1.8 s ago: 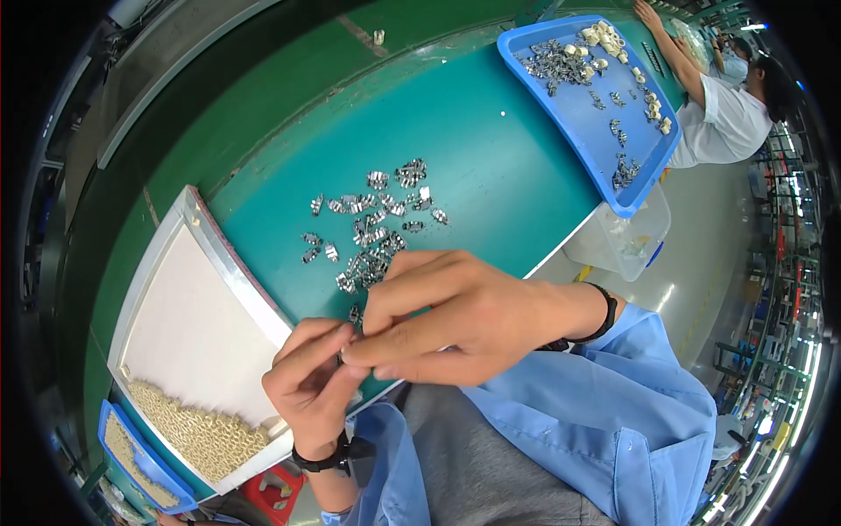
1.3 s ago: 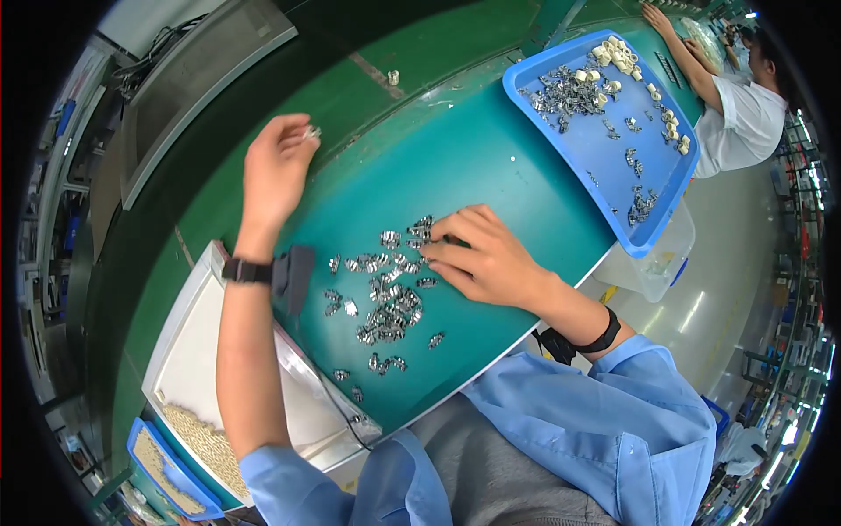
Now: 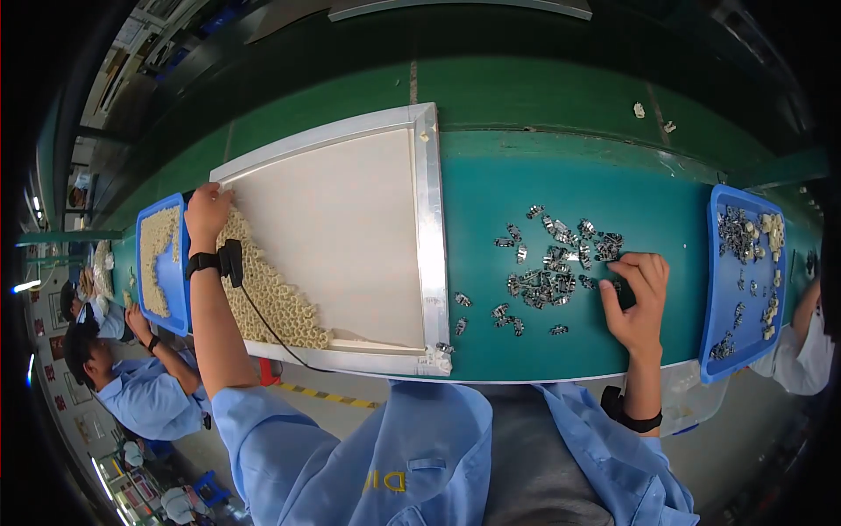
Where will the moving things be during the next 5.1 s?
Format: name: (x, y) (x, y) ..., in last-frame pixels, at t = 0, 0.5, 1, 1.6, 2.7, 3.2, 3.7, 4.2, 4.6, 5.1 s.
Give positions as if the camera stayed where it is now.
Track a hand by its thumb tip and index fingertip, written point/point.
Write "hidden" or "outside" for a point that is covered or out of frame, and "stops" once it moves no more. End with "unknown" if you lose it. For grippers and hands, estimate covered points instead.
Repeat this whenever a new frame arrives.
cream plastic socket: hidden (230, 190) (437, 301) (535, 329) (521, 349) (522, 356) (530, 363) (535, 368) stops
small metal clip: hidden (603, 289) (587, 283) (559, 331) (539, 353) (535, 361) (541, 367) (549, 371) stops
left hand: (222, 193)/(217, 188) (232, 197)/(230, 189) (436, 302)/(421, 280) (524, 327)/(524, 310) (510, 344)/(513, 328) (507, 349)/(514, 337) (523, 358)/(524, 344) (528, 364)/(527, 353) (534, 369)/(526, 354) (538, 372)/(531, 359)
right hand: (615, 281)/(621, 271) (617, 299)/(616, 289) (594, 292)/(596, 281) (578, 340)/(582, 325) (557, 377)/(555, 363) (550, 394)/(553, 378) (552, 401)/(554, 388) (559, 395)/(562, 386) (566, 380)/(566, 382) (574, 377)/(564, 381)

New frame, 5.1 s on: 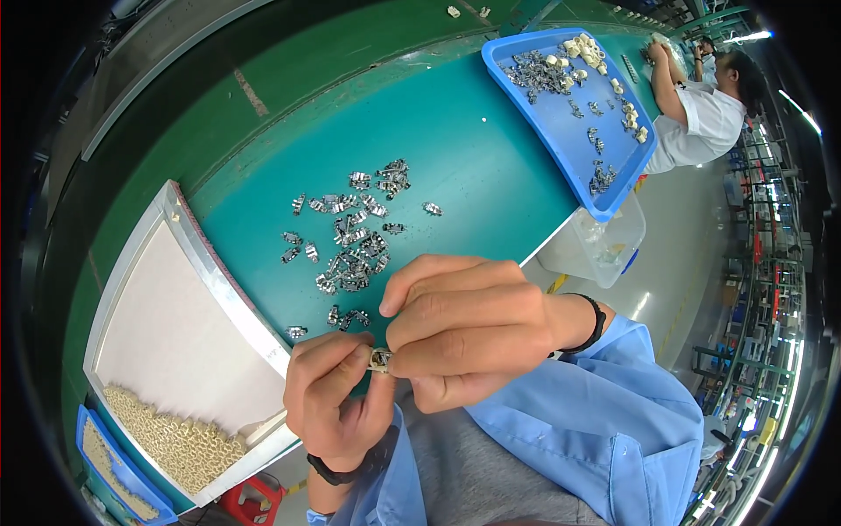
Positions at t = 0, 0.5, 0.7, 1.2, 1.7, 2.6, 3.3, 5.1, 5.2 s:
cream plastic socket: (378, 360) (338, 306) (315, 168) (419, 19) (465, 7) stops
cream plastic socket: hidden hidden hidden hidden hidden hidden (240, 333) (332, 349) (332, 349)
small metal clip: (381, 358) (341, 302) (315, 166) hidden hidden hidden hidden hidden hidden
small metal clip: hidden hidden hidden hidden hidden hidden (400, 258) (339, 358) (339, 359)
left hand: (393, 351)/(359, 352) (357, 307)/(327, 297) (324, 185)/(312, 168) (422, 25)/(414, 18) outside (137, 401)/(133, 405) (247, 345)/(220, 321) (338, 350)/(308, 340) (339, 350)/(309, 341)
right hand: (411, 341)/(396, 356) (389, 298)/(364, 273) (428, 233)/(415, 205) (434, 231)/(423, 212) (455, 208)/(444, 195) (451, 197)/(447, 184) (413, 261)/(392, 248) (385, 362)/(382, 361) (385, 363)/(382, 361)

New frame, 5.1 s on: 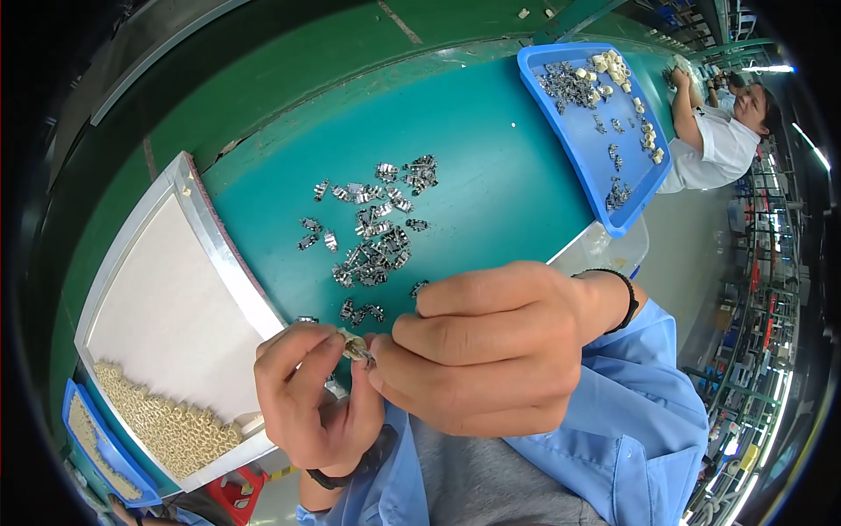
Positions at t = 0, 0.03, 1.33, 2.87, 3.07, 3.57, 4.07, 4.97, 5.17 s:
cream plastic socket: (353, 347) (353, 347) (370, 347) (402, 349) (407, 355) (413, 359) (397, 291) (368, 137) (387, 37)
small metal clip: (367, 359) (367, 360) (384, 362) (411, 353) (416, 356) (422, 360) (428, 369) (351, 142) hidden
left hand: (358, 348)/(331, 338) (359, 348)/(332, 338) (381, 349)/(355, 344) (403, 351)/(388, 341) (408, 354)/(394, 340) (405, 361)/(400, 346) unknown
right hand: (414, 365)/(412, 364) (414, 367)/(412, 365) (427, 369)/(428, 368) (449, 360)/(444, 353) (444, 363)/(438, 360) (450, 362)/(440, 367) (457, 366)/(446, 372) (446, 238)/(438, 204) (430, 244)/(425, 212)

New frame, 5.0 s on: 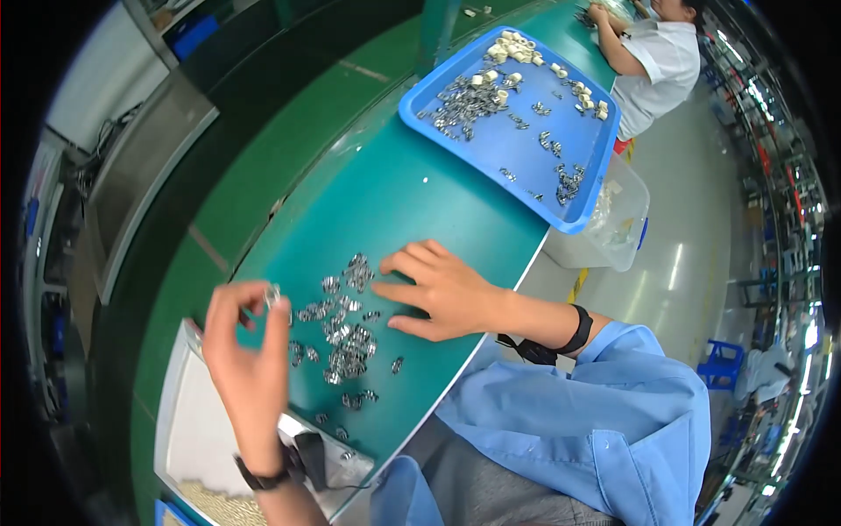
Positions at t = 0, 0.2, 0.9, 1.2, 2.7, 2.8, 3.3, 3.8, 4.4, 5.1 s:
cream plastic socket: (273, 297) (276, 168) (371, 73) stops
cream plastic socket: hidden hidden hidden hidden (314, 426) (313, 427) (324, 441) (327, 454) (342, 454) (317, 426)
small metal clip: hidden hidden hidden (362, 294) (396, 329) (401, 327) (361, 412) (344, 455) (358, 457) (336, 414)
left hand: (279, 308)/(266, 296) (275, 176)/(267, 171) (179, 284)/(168, 265) (188, 514)/(183, 509) (330, 421)/(315, 419) (329, 423)/(312, 420) (350, 425)/(322, 421) (352, 441)/(325, 439) (363, 443)/(335, 441) (343, 410)/(321, 409)
right hand: (400, 316)/(376, 295) (395, 322)/(376, 301) (392, 306)/(396, 304) (390, 295)/(375, 294) (410, 329)/(401, 320) (407, 332)/(398, 324) (375, 413)/(366, 408) (361, 461)/(354, 459) (369, 461)/(366, 464) (366, 420)/(338, 406)

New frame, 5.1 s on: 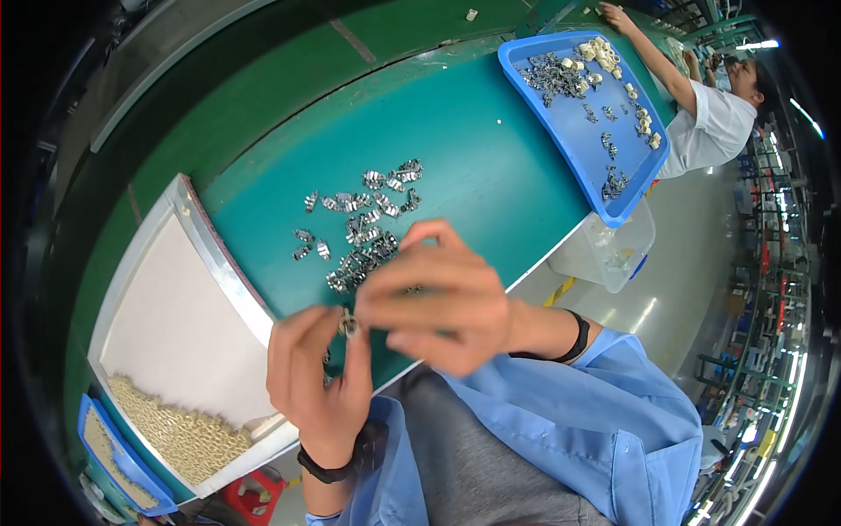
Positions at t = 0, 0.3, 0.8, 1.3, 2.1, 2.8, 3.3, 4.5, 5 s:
cream plastic socket: (348, 323) (333, 93) (421, 18) stops
cream plastic socket: hidden hidden hidden hidden hidden (354, 311) (357, 346) (359, 366) (371, 371)
small metal clip: (350, 322) (318, 107) hidden hidden hidden hidden hidden hidden hidden
small metal clip: hidden hidden hidden (443, 207) (419, 208) (412, 291) (367, 349) (368, 378) (377, 376)
left hand: (358, 320)/(336, 311) (322, 116)/(307, 110) (379, 44)/(365, 30) (98, 393)/(99, 385) (124, 390)/(115, 389) (359, 318)/(339, 293) (362, 341)/(335, 333) (364, 368)/(357, 327) (372, 372)/(367, 334)
right hand: (388, 337)/(369, 309) (431, 221)/(421, 186) (432, 217)/(427, 206) (447, 205)/(448, 201) (440, 207)/(432, 199) (431, 284)/(428, 276) (395, 352)/(389, 354) (400, 383)/(389, 381) (408, 385)/(397, 383)

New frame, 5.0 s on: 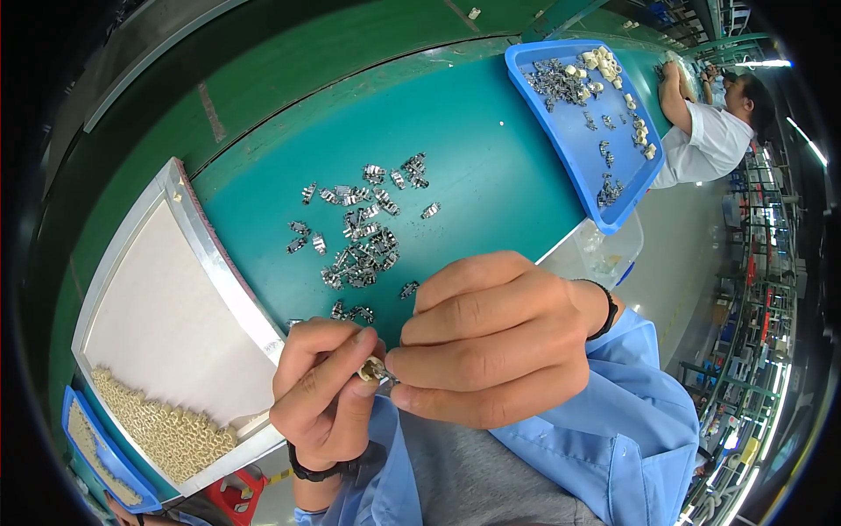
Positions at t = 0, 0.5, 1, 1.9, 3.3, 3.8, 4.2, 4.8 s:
cream plastic socket: (372, 370) (385, 371) (394, 378) (400, 302) (436, 333) (436, 326) (380, 186) (420, 33)
small metal clip: (385, 376) (400, 374) (404, 380) (428, 290) (468, 321) hidden hidden hidden
left hand: (372, 370)/(370, 331) (388, 374)/(383, 332) (399, 382)/(397, 344) (396, 316)/(391, 272) (425, 354)/(417, 315) (418, 355)/(411, 319) (380, 201)/(382, 176) (417, 39)/(412, 24)
right hand: (416, 385)/(406, 384) (431, 382)/(421, 380) (431, 384)/(418, 388) (441, 296)/(443, 287) (482, 323)/(496, 320) (458, 330)/(464, 325) (438, 235)/(432, 204) (415, 221)/(410, 199)

